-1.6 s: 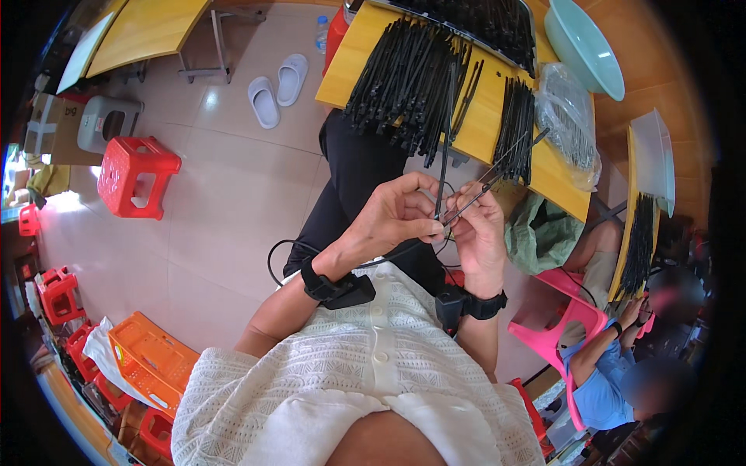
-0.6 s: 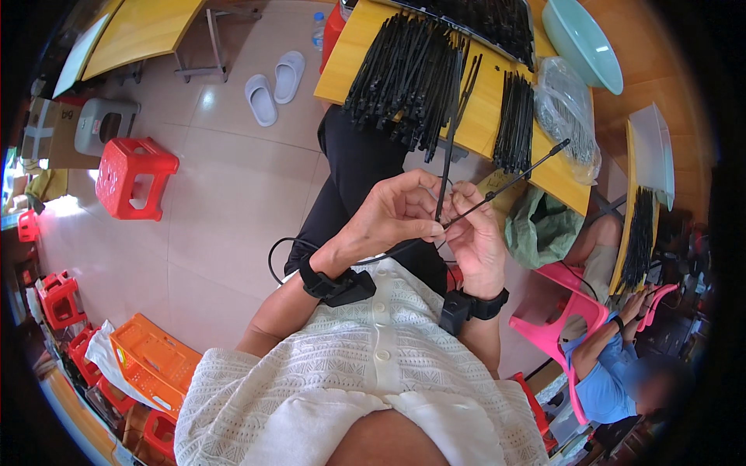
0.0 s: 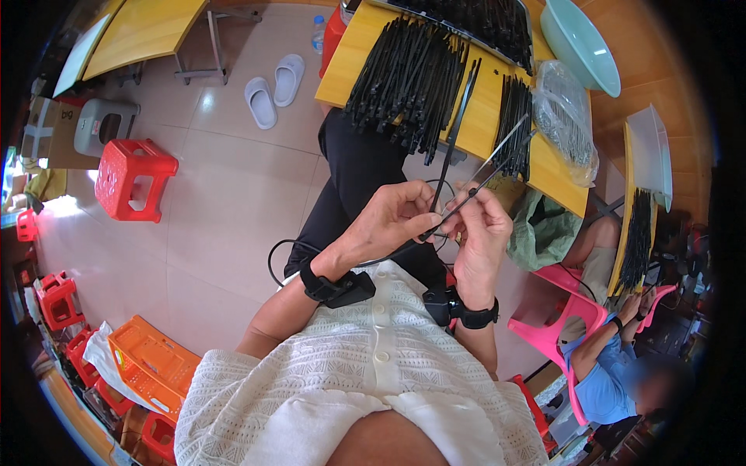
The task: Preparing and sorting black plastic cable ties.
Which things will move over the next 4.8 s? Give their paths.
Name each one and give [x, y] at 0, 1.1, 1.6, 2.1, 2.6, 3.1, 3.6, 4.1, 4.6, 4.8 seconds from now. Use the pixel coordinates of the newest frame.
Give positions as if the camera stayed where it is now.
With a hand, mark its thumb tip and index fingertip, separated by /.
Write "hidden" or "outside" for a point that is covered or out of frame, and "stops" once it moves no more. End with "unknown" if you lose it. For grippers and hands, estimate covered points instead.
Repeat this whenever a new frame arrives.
black hinged plastic strip: [448, 161] [436, 171] [437, 167] [430, 170] [445, 148] [462, 142] [524, 125] hidden hidden hidden
black hinged plastic strip: [469, 96] [469, 96] [469, 96] [469, 96] [469, 96] [469, 96] [469, 96] [467, 92] [473, 98] [483, 109]
thin silver metal wire: [490, 160] [487, 171] [473, 173] [456, 186] [446, 154] [462, 142] hidden hidden hidden hidden
left hand: [438, 218]/[430, 217] [433, 222]/[428, 222] [434, 213]/[432, 211] [429, 217]/[429, 206] [421, 200]/[414, 185] [430, 194]/[419, 146] [419, 197]/[420, 182] [415, 197]/[417, 185] stops
right hand: [462, 197]/[462, 186] [473, 182]/[490, 161] [455, 189]/[474, 165] [445, 194]/[470, 155] [438, 190]/[472, 150] [455, 200]/[470, 168] [515, 161]/[526, 148] [457, 133]/[472, 118] [471, 141]/[478, 129] [476, 151]/[481, 138]

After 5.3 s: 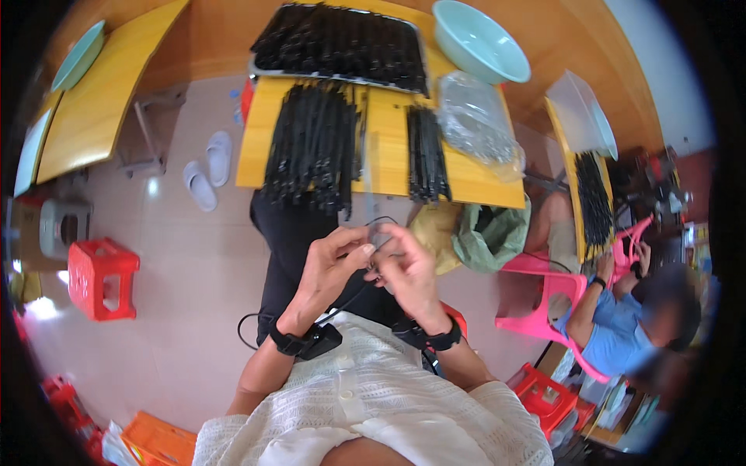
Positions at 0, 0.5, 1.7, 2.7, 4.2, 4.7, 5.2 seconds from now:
black hinged plastic strip: [369, 198] [367, 204] [363, 212] [364, 213] [358, 211] [348, 220] [351, 227]
thin silver metal wire: hidden hidden hidden hidden [509, 149] [513, 186] [414, 194]
left hand: [368, 245]/[372, 237] [359, 244]/[364, 244] [358, 252]/[359, 248] [358, 250]/[361, 249] [360, 252]/[360, 250] [358, 258]/[356, 251] [372, 267]/[372, 238]
right hand: [380, 252]/[383, 225] [466, 190]/[466, 185] [500, 160]/[499, 150] [503, 157]/[503, 156] [522, 158]/[522, 158] [518, 206]/[518, 207] [402, 229]/[400, 223]

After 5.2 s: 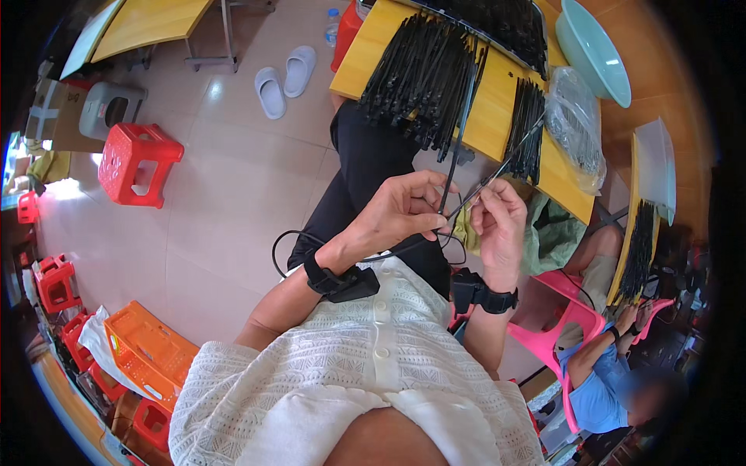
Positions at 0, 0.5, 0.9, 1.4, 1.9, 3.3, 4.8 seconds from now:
thin silver metal wire: [507, 161] [493, 170] [487, 172] [487, 184] [487, 190] [485, 153] [478, 159]
left hand: [446, 219]/[454, 188] [447, 222]/[460, 176] [446, 225]/[460, 178] [443, 229]/[461, 184] [441, 235]/[460, 188] [436, 218]/[428, 215] [436, 206]/[434, 202]
right hand: [485, 191]/[484, 185] [471, 194]/[473, 184] [466, 196]/[467, 187] [464, 198]/[466, 193] [462, 200]/[461, 190] [465, 177]/[480, 158] [456, 183]/[470, 165]

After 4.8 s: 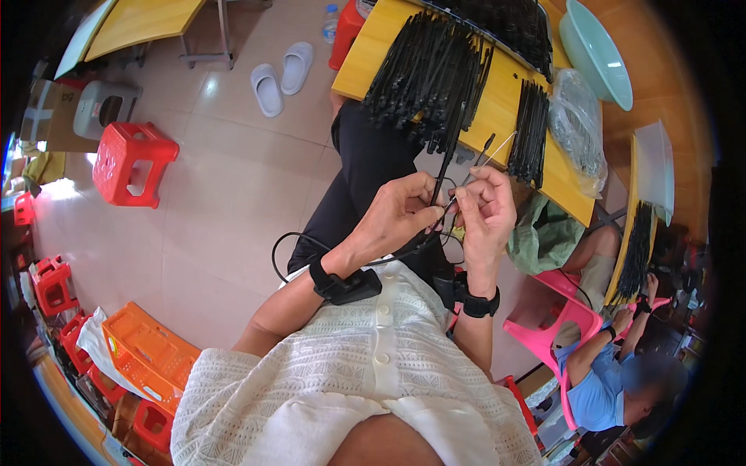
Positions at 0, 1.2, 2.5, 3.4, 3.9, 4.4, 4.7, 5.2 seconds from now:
black hinged plastic strip: [445, 165] [410, 146] hidden hidden hidden hidden hidden hidden
thin silver metal wire: [483, 164] [423, 129] hidden hidden hidden hidden hidden hidden
left hand: [439, 210]/[437, 206] [429, 187]/[420, 178] unknown
right hand: [460, 188]/[474, 170] [418, 220]/[437, 178] unknown

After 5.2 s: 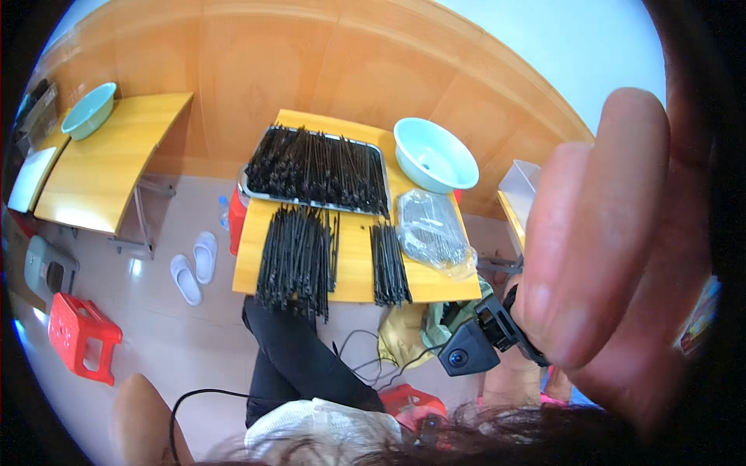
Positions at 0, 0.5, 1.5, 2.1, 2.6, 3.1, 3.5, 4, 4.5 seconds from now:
black hinged plastic strip: [335, 252] [335, 252] [335, 252] [337, 257] [359, 264] [345, 267] [342, 261] [338, 268] [328, 271]
left hand: outside/[154, 458] [107, 433]/[106, 396] [262, 273]/[239, 231] [296, 278]/[271, 247] [280, 287]/[280, 274] [346, 312]/[344, 314] [346, 313]/[346, 309] [343, 319]/[340, 310] [335, 323]/[333, 314]
right hand: [532, 250]/[597, 63] [603, 295]/outside [318, 325]/[339, 302] [337, 301]/[342, 295] [371, 307]/[378, 296] [360, 317]/[365, 304] [359, 293]/[360, 294] [454, 262]/[452, 261] [440, 234]/[444, 236]

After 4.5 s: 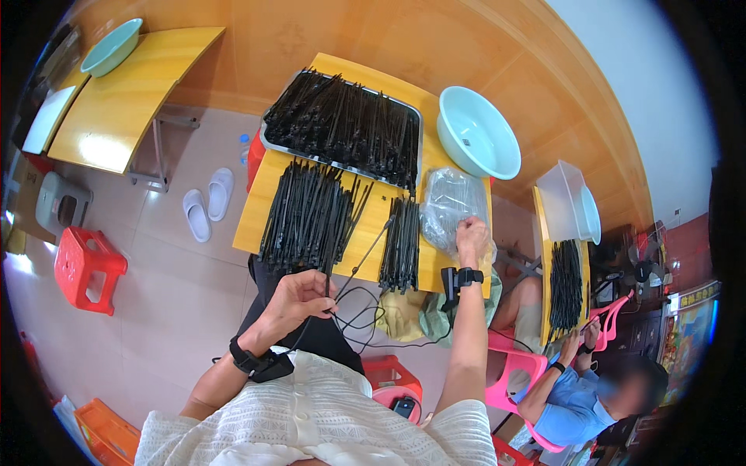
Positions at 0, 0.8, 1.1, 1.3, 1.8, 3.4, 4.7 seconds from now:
black hinged plastic strip: [332, 252] [320, 246] [309, 253] [308, 252] [298, 259] [259, 283] [247, 281]
thin silver metal wire: hidden hidden [470, 232] [470, 239] [467, 286] [370, 279] [364, 247]
left hand: [331, 302]/[332, 292] [330, 302]/[330, 292] [326, 304]/[323, 297] [327, 304]/[327, 293] [329, 308]/[326, 301] [335, 319]/[340, 273] [330, 307]/[325, 306]
right hand: [462, 220]/[467, 224] [462, 238]/[468, 240] [472, 237]/[473, 238] [472, 246]/[472, 247] [467, 304]/[468, 303] [350, 288]/[353, 282] [345, 286]/[346, 272]

